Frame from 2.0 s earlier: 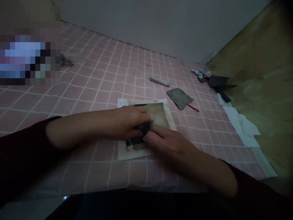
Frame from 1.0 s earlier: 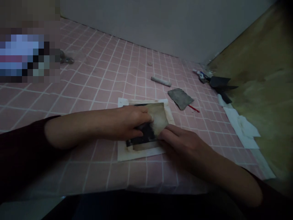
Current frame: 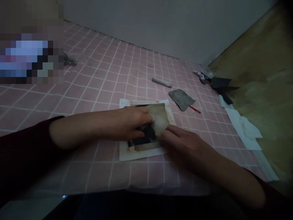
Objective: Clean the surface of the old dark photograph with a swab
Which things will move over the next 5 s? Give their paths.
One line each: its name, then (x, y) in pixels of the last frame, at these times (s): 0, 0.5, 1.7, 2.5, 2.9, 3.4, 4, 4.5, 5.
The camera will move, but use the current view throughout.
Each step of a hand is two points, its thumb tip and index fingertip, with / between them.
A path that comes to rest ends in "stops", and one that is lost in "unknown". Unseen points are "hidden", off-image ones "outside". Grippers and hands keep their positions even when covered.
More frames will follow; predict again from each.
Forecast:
small ring: hidden hidden hidden hidden hidden (162, 136) (161, 137) (165, 132) (169, 128)
right hand: (166, 141)/(161, 147) (165, 140)/(160, 145) (160, 142)/(156, 146) (162, 140)/(156, 144) (162, 140)/(158, 145) (165, 138)/(164, 141) (164, 140)/(161, 134) (166, 132)/(164, 128) (171, 127)/(166, 122)

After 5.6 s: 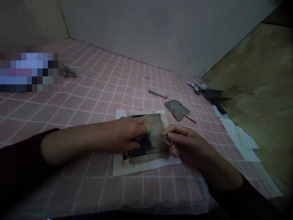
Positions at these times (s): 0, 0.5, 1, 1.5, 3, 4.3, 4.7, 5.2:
small ring: (168, 141) (166, 141) (159, 144) (155, 150) hidden hidden hidden hidden
left hand: (138, 144)/(148, 140) (138, 145)/(147, 140) (137, 146)/(143, 142) stops
right hand: (168, 135)/(164, 135) (168, 139)/(164, 136) (162, 147)/(159, 141) (159, 149)/(158, 153) (152, 152)/(151, 157) (161, 152)/(157, 155) (160, 150)/(156, 154) (151, 154)/(150, 157)

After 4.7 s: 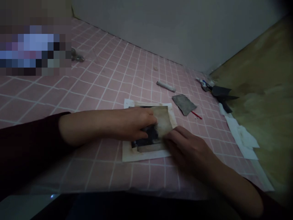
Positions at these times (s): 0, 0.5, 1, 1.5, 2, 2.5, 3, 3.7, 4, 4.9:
right hand: (166, 141)/(163, 144) (159, 144)/(157, 146) (165, 142)/(165, 141) (158, 142)/(155, 145) (164, 141)/(162, 145) (163, 142)/(159, 144) (161, 143)/(157, 147) (161, 142)/(157, 145) (163, 142)/(160, 143) (163, 142)/(160, 145)

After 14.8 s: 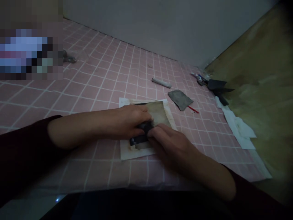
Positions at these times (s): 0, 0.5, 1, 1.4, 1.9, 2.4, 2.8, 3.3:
right hand: (159, 139)/(156, 142) (162, 138)/(159, 142) (164, 135)/(162, 140) (165, 138)/(163, 142) (160, 141)/(156, 144) (162, 137)/(160, 140) (160, 135)/(158, 138) (162, 135)/(161, 139)

